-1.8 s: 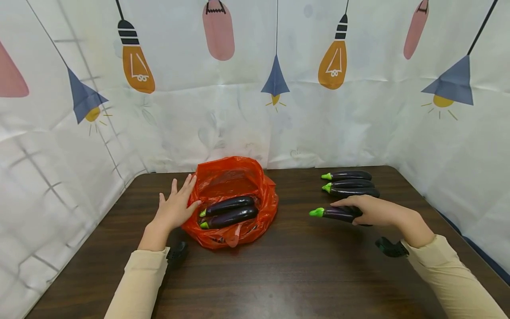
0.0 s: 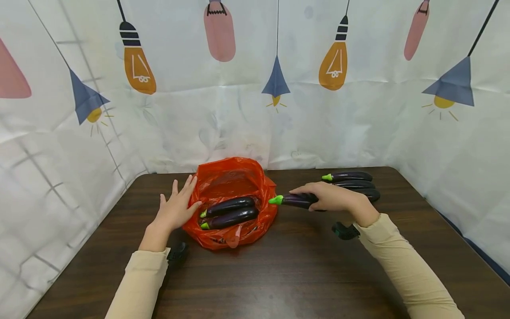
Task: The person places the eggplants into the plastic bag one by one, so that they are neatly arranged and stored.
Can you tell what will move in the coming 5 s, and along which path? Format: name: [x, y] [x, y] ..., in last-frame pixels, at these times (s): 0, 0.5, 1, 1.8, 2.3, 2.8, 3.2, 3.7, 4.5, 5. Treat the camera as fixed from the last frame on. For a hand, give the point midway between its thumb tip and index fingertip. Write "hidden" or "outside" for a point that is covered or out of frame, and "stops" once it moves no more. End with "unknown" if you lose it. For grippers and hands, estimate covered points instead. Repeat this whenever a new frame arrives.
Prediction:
dark purple eggplant with green stem: [295, 200] [281, 195] [270, 188] [250, 181] [239, 181] [230, 183] [226, 186] [224, 190] [222, 194] [223, 200]
right hand: [293, 202] [279, 198] [267, 190] [248, 182] [237, 183] [228, 183] [224, 186] [220, 189] [218, 193] [220, 198]

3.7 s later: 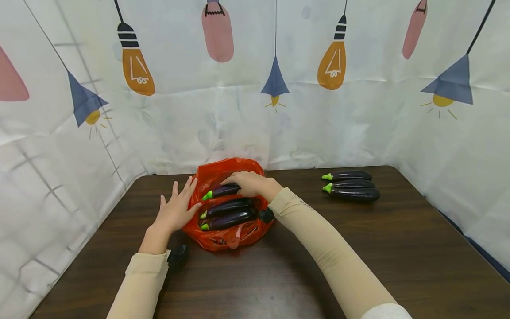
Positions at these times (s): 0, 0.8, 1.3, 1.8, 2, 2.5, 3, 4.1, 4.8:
dark purple eggplant with green stem: [224, 191] [222, 195] [223, 200] [224, 201] [223, 201] [224, 201] stops
right hand: [220, 190] [218, 194] [220, 199] [221, 200] [222, 199] [222, 199] [223, 199] [233, 197] [255, 191]

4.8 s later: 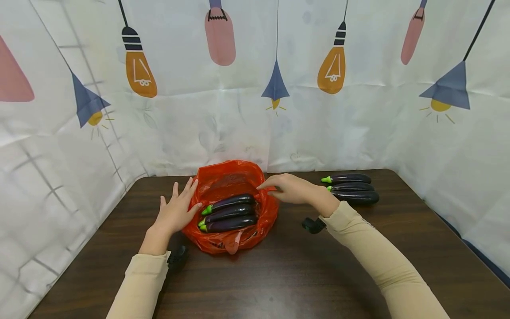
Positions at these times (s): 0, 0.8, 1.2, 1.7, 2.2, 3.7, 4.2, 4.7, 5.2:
right hand: [255, 193] [290, 188] [304, 189] [323, 189] [334, 191] [350, 197] stops

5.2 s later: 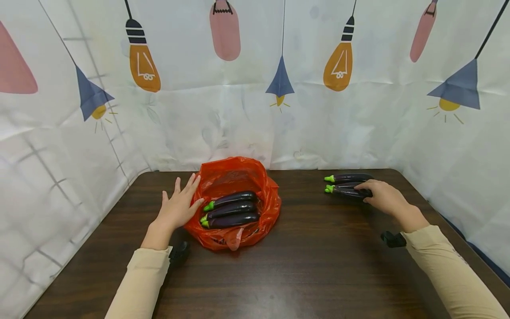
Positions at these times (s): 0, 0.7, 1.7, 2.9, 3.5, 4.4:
dark purple eggplant with green stem: [354, 192] [346, 190] [326, 189] [295, 183] [283, 180] [252, 178]
right hand: [355, 196] [346, 194] [327, 191] [294, 185] [282, 181] [253, 179]

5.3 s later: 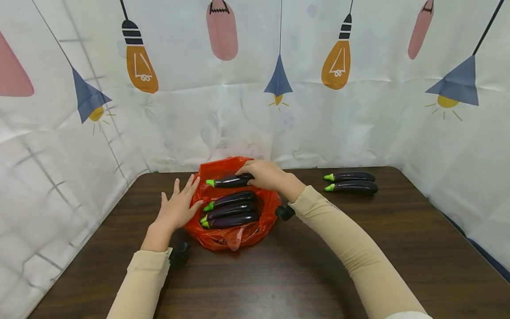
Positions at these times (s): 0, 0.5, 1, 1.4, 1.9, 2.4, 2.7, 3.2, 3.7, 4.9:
dark purple eggplant with green stem: [232, 182] [231, 186] [227, 187] [230, 185] [227, 186] stops
right hand: [233, 181] [231, 184] [227, 185] [231, 183] [226, 183] [225, 186] [224, 187] [225, 188] [225, 188] [229, 191]

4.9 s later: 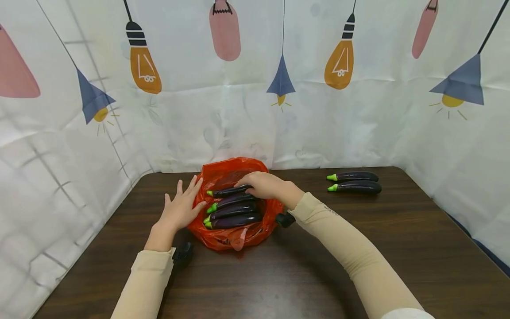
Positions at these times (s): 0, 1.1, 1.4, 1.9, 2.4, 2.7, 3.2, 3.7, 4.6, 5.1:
right hand: [232, 191] [272, 182] [284, 181] [307, 181] [323, 184] [333, 185] [340, 186] [346, 188] [352, 187] [353, 187]

